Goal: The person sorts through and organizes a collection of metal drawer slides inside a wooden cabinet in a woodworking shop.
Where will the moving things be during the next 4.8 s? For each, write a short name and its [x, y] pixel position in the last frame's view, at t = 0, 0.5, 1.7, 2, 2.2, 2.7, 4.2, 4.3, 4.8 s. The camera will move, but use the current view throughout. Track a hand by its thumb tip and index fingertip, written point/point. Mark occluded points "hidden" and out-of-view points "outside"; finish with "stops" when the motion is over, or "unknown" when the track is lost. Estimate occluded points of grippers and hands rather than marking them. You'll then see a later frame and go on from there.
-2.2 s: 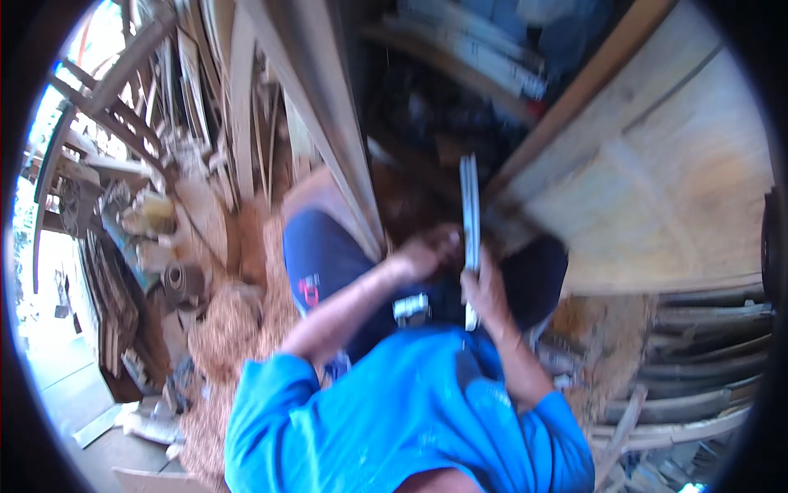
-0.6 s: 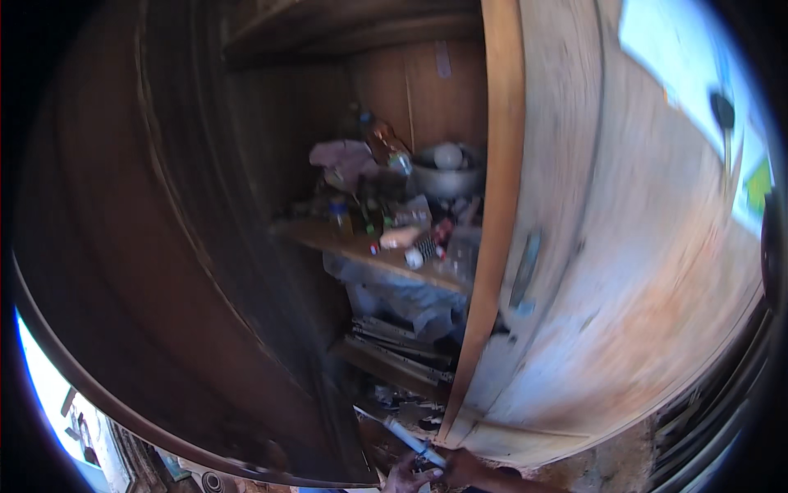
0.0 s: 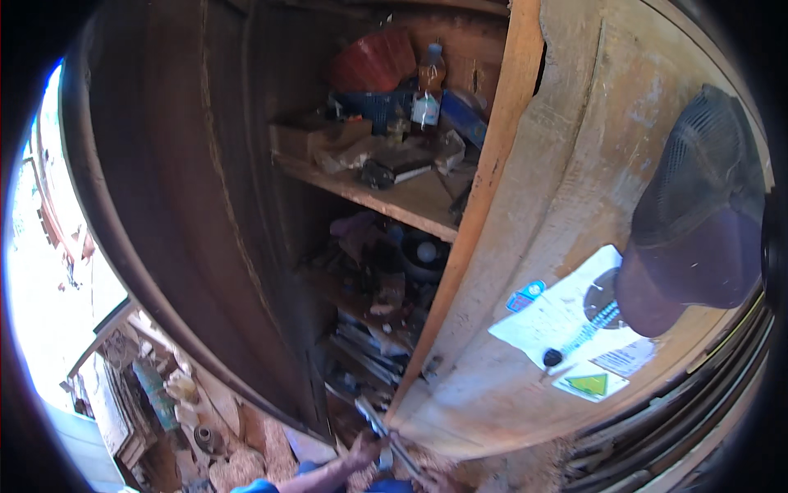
cream metal drawer slide: [379, 438] [429, 432] [421, 446] [413, 436] [415, 438] [420, 438] [478, 484] [477, 491] [478, 470]
cream metal drawer slide: [390, 439] [443, 408] [461, 447] [465, 442] [467, 437] [467, 439] outside outside outside
white tape roll: [385, 458] [407, 447] [387, 442] [379, 442] [378, 443] [382, 442] outside outside [441, 481]
thin black strip: hidden hidden hidden hidden hidden hidden [488, 464] [487, 474] [492, 446]
left hand: [394, 438]/[395, 433] [426, 424]/[424, 404] [409, 417]/[425, 404] [393, 401]/[406, 413] [389, 399]/[402, 416] [396, 404]/[413, 417] outside/[472, 489] outside [480, 467]/[496, 463]
right hand: [418, 479]/[413, 475] [489, 461]/[481, 462] [485, 487]/[467, 484] [502, 476]/[476, 472] [515, 467]/[481, 467] [518, 466]/[481, 469] [518, 485]/[521, 469] outside/[505, 480] outside

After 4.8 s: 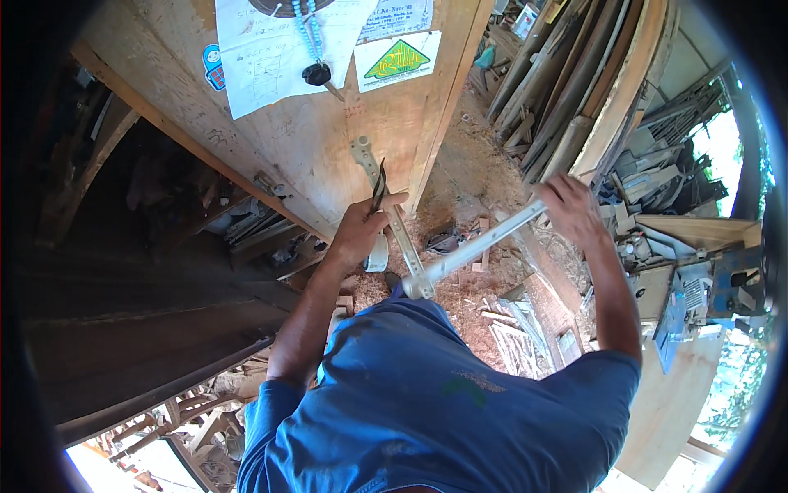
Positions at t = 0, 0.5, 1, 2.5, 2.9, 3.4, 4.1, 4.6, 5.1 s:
cream metal drawer slide: [393, 216] [401, 212] [404, 219] [400, 211] [415, 196] [408, 200] [421, 227] [423, 238] [416, 235]
cream metal drawer slide: [480, 244] [456, 227] [443, 233] [406, 211] [421, 193] [415, 203] [454, 258] [443, 231] [428, 233]
white tape roll: [377, 254] [389, 249] [388, 248] [388, 245] [391, 258] [398, 246] [394, 252] [398, 262] [390, 259]
thin black strip: [378, 187] [375, 185] [366, 186] [368, 174] [392, 189] [382, 180] [408, 187] [404, 197] [392, 197]
left hand: [389, 213]/[402, 196] [388, 208]/[376, 165] [384, 206]/[355, 167] [385, 195]/[352, 166] [392, 222]/[401, 176] [399, 191]/[408, 200] [416, 202]/[432, 204] [421, 216]/[428, 222] [407, 202]/[424, 218]
right hand: [545, 197]/[540, 187] [492, 277]/[504, 252] [474, 289]/[479, 279] [454, 288]/[453, 274] [464, 278]/[467, 263] [456, 286]/[458, 269] [454, 268]/[462, 262] [426, 228]/[443, 219] [427, 227]/[425, 207]

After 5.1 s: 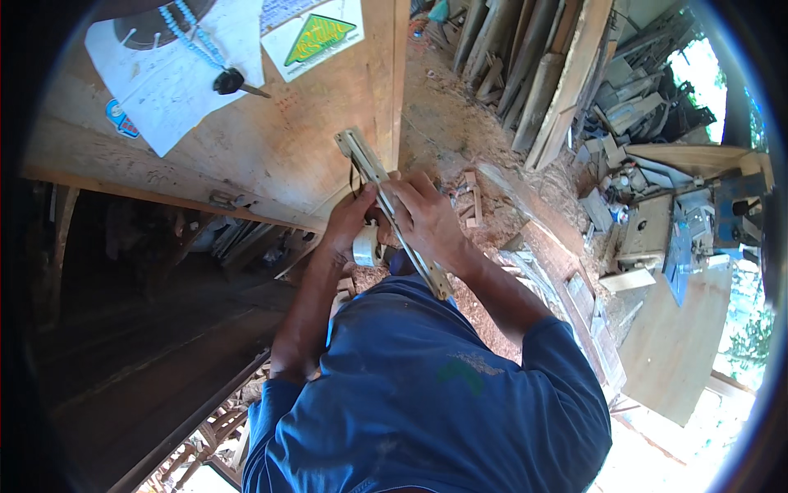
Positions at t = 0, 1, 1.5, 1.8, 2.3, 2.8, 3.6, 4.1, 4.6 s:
cream metal drawer slide: [389, 214] [385, 206] [387, 212] [381, 220] [378, 215] [376, 211] [374, 213] [372, 211] [375, 206]
cream metal drawer slide: [399, 211] [394, 204] [396, 208] [390, 217] [388, 214] [386, 209] stops
white tape roll: [366, 245] [372, 246] [365, 244] [359, 239] [354, 231] stops
thin black strip: [355, 179] [358, 178] [358, 179] [352, 178] [344, 170] [347, 164] [344, 165] [348, 166] [358, 164]
left hand: [371, 182]/[395, 194] [374, 183]/[398, 181] [383, 190]/[389, 206] [379, 192]/[381, 200] [368, 179]/[369, 192] [371, 176]/[371, 193] [367, 186]/[371, 192] [368, 177]/[376, 178] [378, 182]/[373, 197]
right hand: [397, 204]/[391, 184] [396, 216]/[389, 192] [398, 195]/[385, 176] [385, 208]/[374, 186] [390, 201]/[381, 174] [390, 192]/[383, 161] [390, 198]/[384, 160] [382, 218]/[387, 208] [382, 216]/[383, 207]

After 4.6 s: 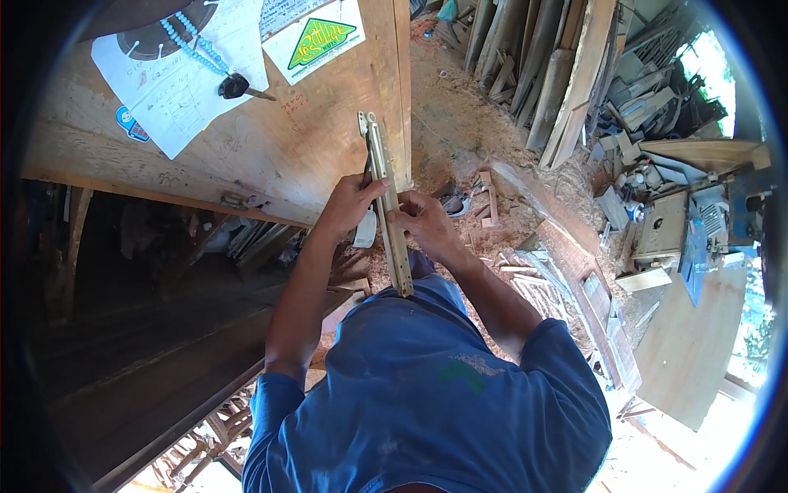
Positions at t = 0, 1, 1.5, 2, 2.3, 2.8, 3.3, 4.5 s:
cream metal drawer slide: [384, 206] [386, 199] [380, 202] [385, 196] [383, 195] [392, 182] [386, 188] [347, 238]
cream metal drawer slide: [393, 205] [391, 200] [388, 203] [396, 199] [394, 197] [403, 186] [395, 190] [352, 196]
white tape roll: [364, 229] [358, 226] [357, 229] [341, 272] [340, 275] [331, 269] [376, 270] [333, 280]
thin black strip: [367, 164] [374, 155] [376, 165] [363, 222] [358, 221] [355, 209] hidden hidden
left hand: [387, 182]/[383, 197] [380, 168]/[387, 191] [388, 185]/[386, 190] [374, 242]/[378, 213] [372, 246]/[373, 210] [346, 214]/[354, 193] [376, 222]/[383, 201] [334, 231]/[341, 199]
right hand: [391, 216]/[392, 206] [384, 211]/[381, 208] [387, 216]/[385, 207] [388, 199]/[391, 195] [384, 199]/[388, 195] [394, 186]/[398, 178] [396, 185]/[393, 179] [426, 220]/[413, 222]

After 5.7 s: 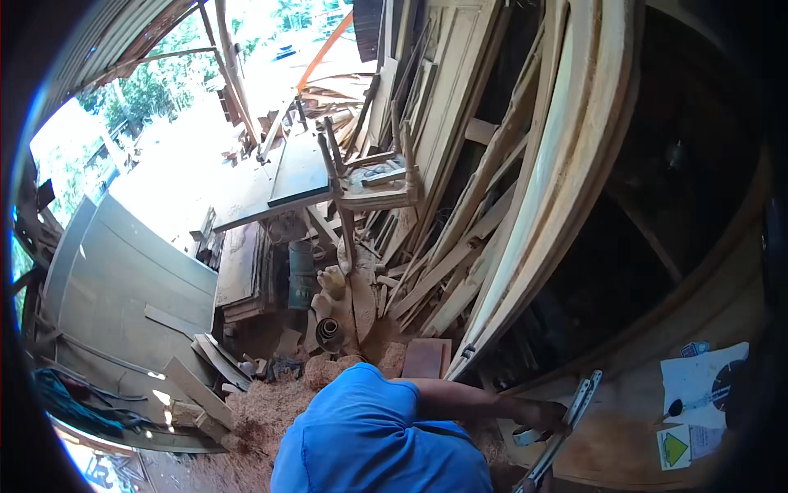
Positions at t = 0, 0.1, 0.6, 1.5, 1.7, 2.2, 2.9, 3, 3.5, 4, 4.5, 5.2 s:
cream metal drawer slide: [560, 431] [556, 424] [548, 427] [576, 404] [577, 408] [568, 425] [566, 431] [567, 428] [572, 412] [581, 411] [578, 405] [577, 402]
cream metal drawer slide: [568, 433] [564, 425] [557, 426] [582, 414] [582, 413] [583, 416] [584, 412] [582, 411] [586, 402] [590, 400] [585, 393] [583, 390]
white tape roll: [527, 436] [528, 431] [529, 424] [547, 411] [549, 413] [543, 426] [542, 426] [543, 425] [547, 417] [551, 411] stops
left hand: [568, 432]/[558, 432] [568, 417]/[561, 421] [561, 400]/[566, 383] [588, 387]/[587, 394] [592, 391]/[594, 398] [586, 411]/[590, 407] [584, 409]/[590, 408] [586, 405]/[589, 403] [581, 392]/[581, 393] [584, 381]/[581, 383] [579, 375]/[576, 379] [580, 375]/[584, 377]
right hand: [531, 479]/[545, 463] [538, 471]/[551, 455] [540, 464]/[548, 455] [559, 473]/[563, 460] [565, 472]/[566, 459] [559, 467]/[566, 452] [564, 468]/[571, 451] [569, 468]/[574, 452] [587, 472]/[593, 451] [589, 463]/[609, 445] [593, 455]/[604, 443] [592, 460]/[609, 446]

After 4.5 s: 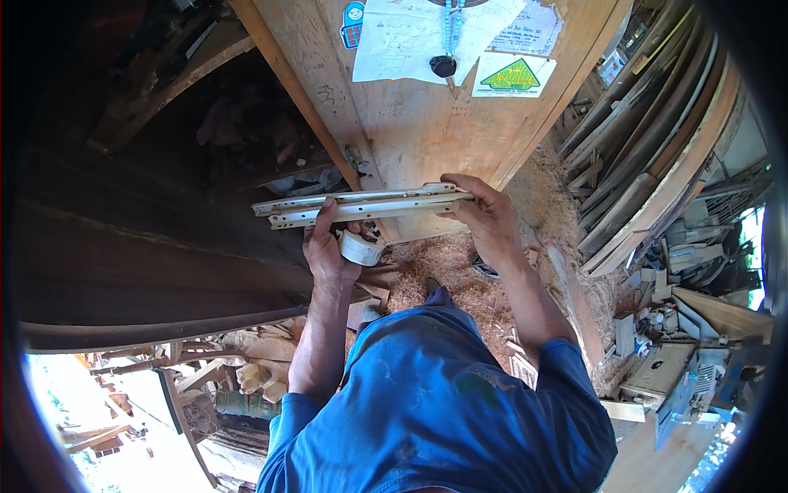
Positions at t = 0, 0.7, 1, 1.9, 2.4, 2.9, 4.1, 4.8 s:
cream metal drawer slide: [369, 211] [363, 214] [368, 203] [362, 213] [351, 221] [355, 218] [377, 214] [373, 216]
white tape roll: [361, 248] [360, 253] [353, 242] [352, 243] [366, 251] [365, 257] [384, 257] [384, 262]
left hand: [330, 203]/[336, 205] [328, 204]/[336, 196] [315, 194]/[329, 190] [306, 200]/[321, 197] [328, 200]/[342, 200] [336, 209]/[346, 198] [370, 204]/[371, 192] [375, 203]/[378, 193]
right hand: [453, 201]/[445, 180] [459, 205]/[453, 175] [454, 210]/[457, 166] [441, 210]/[445, 182] [431, 217]/[434, 192] [433, 218]/[437, 193] [460, 222]/[469, 198] [463, 220]/[473, 200]

